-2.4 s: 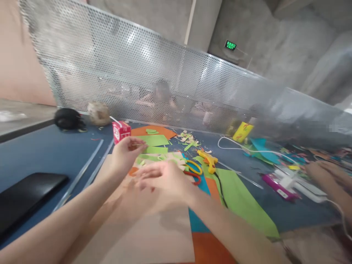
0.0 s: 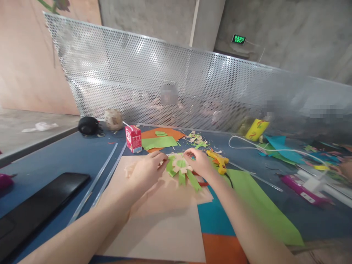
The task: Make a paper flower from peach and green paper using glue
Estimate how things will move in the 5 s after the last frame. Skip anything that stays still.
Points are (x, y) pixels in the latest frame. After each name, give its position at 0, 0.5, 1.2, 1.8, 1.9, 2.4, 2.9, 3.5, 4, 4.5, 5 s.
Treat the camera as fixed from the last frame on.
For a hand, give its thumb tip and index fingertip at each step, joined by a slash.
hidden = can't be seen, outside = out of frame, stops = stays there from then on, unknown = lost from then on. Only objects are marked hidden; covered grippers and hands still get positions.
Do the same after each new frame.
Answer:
green paper strip: hidden hidden (175, 170) (176, 164) (176, 165) (157, 143) (157, 147) (161, 149) (156, 150) (155, 148) (153, 148)
peach and green paper flower: (181, 164) (181, 164) (185, 150) (179, 152) (179, 152) (188, 143) (181, 145) (181, 148) stops
left hand: (166, 160)/(167, 164) (167, 162)/(168, 163) (171, 172)/(172, 175) (173, 165)/(174, 167) (173, 165)/(174, 166) (155, 146)/(155, 147) (159, 150)/(157, 151) (168, 157)/(161, 156) (164, 153)/(162, 155) (159, 151)/(159, 152) (158, 151)/(156, 151)
right hand: (185, 156)/(183, 156) (189, 160)/(191, 159) (198, 145)/(199, 144) (189, 150)/(191, 141) (184, 156)/(185, 146) (192, 150)/(194, 143) (187, 152)/(189, 146) (185, 153)/(190, 148) stops

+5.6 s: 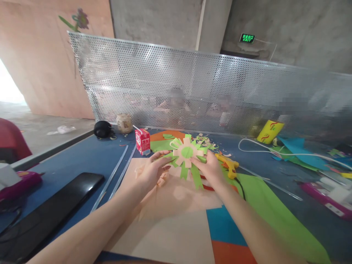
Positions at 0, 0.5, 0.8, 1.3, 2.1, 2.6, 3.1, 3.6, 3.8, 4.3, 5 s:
peach and green paper flower: (188, 153) (187, 152) (187, 152) (185, 155) (185, 155) (184, 154) (185, 166) (187, 170) (187, 170) (188, 167) (188, 165)
left hand: (171, 157)/(169, 153) (170, 156)/(170, 153) (170, 156)/(170, 154) (168, 156)/(169, 151) (168, 154)/(169, 148) (171, 157)/(170, 149) (173, 161)/(173, 156) (174, 158)/(174, 159) (175, 158)/(175, 158) (175, 158)/(174, 158) (176, 161)/(177, 159)
right hand: (192, 158)/(196, 153) (192, 158)/(196, 153) (193, 158)/(196, 153) (191, 159)/(194, 154) (191, 159)/(194, 152) (188, 160)/(193, 154) (192, 160)/(192, 155) (188, 166)/(190, 156) (188, 167)/(190, 155) (189, 163)/(192, 154) (190, 162)/(193, 153)

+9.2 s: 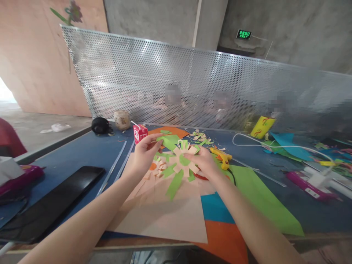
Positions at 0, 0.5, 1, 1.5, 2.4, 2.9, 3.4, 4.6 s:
green paper strip: (168, 142) (170, 140) (171, 143) (170, 147) (173, 150) (171, 148) (171, 151) (171, 153)
left hand: (162, 142)/(163, 135) (163, 146)/(168, 137) (164, 146)/(169, 140) (167, 150)/(172, 147) (172, 150)/(171, 160) (171, 148)/(175, 143) (170, 149)/(176, 144) (169, 150)/(175, 148)

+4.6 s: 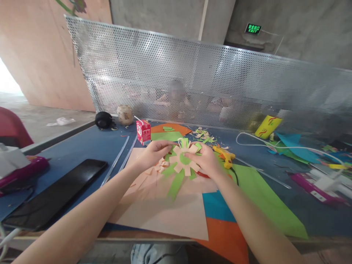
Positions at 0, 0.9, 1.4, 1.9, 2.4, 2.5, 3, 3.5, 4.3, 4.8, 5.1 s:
green paper strip: (173, 149) (174, 147) (174, 147) (174, 144) (175, 144) (174, 144) (160, 135) (168, 144) hidden hidden hidden
peach and green paper flower: (185, 158) (185, 158) (186, 157) (187, 155) (186, 155) (186, 155) (178, 143) (181, 143) stops
left hand: (172, 147)/(178, 144) (173, 145)/(178, 141) (173, 146)/(178, 142) (171, 140)/(177, 138) (182, 151)/(180, 142) (181, 151)/(180, 143) (171, 144)/(169, 141) (174, 146)/(171, 145) (175, 148)/(171, 149) stops
right hand: (185, 154)/(189, 147) (186, 153)/(189, 147) (186, 153)/(189, 147) (187, 150)/(190, 145) (187, 149)/(189, 145) (186, 150)/(188, 143) (190, 149)/(190, 143) (193, 145)/(194, 141) (189, 152)/(188, 145) (194, 150)/(191, 142) (194, 149)/(192, 141)

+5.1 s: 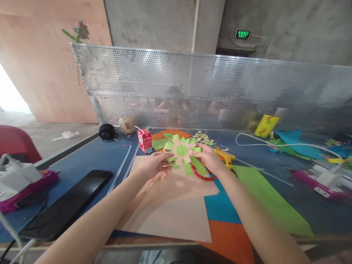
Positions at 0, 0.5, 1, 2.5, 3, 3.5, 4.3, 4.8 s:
green paper strip: hidden hidden (174, 154) (166, 148) (170, 154) stops
peach and green paper flower: (182, 150) (182, 150) (192, 145) (193, 158) stops
yellow hot glue gun: (226, 157) (226, 157) (226, 157) (223, 137) (201, 140) (198, 143) stops
left hand: (173, 154)/(171, 155) (174, 156)/(173, 157) (173, 156)/(171, 155) (172, 150)/(168, 149) (169, 148)/(165, 155) stops
right hand: (193, 154)/(190, 146) (194, 154)/(193, 146) (201, 149)/(199, 145) (218, 137)/(219, 142) (201, 150)/(206, 146) stops

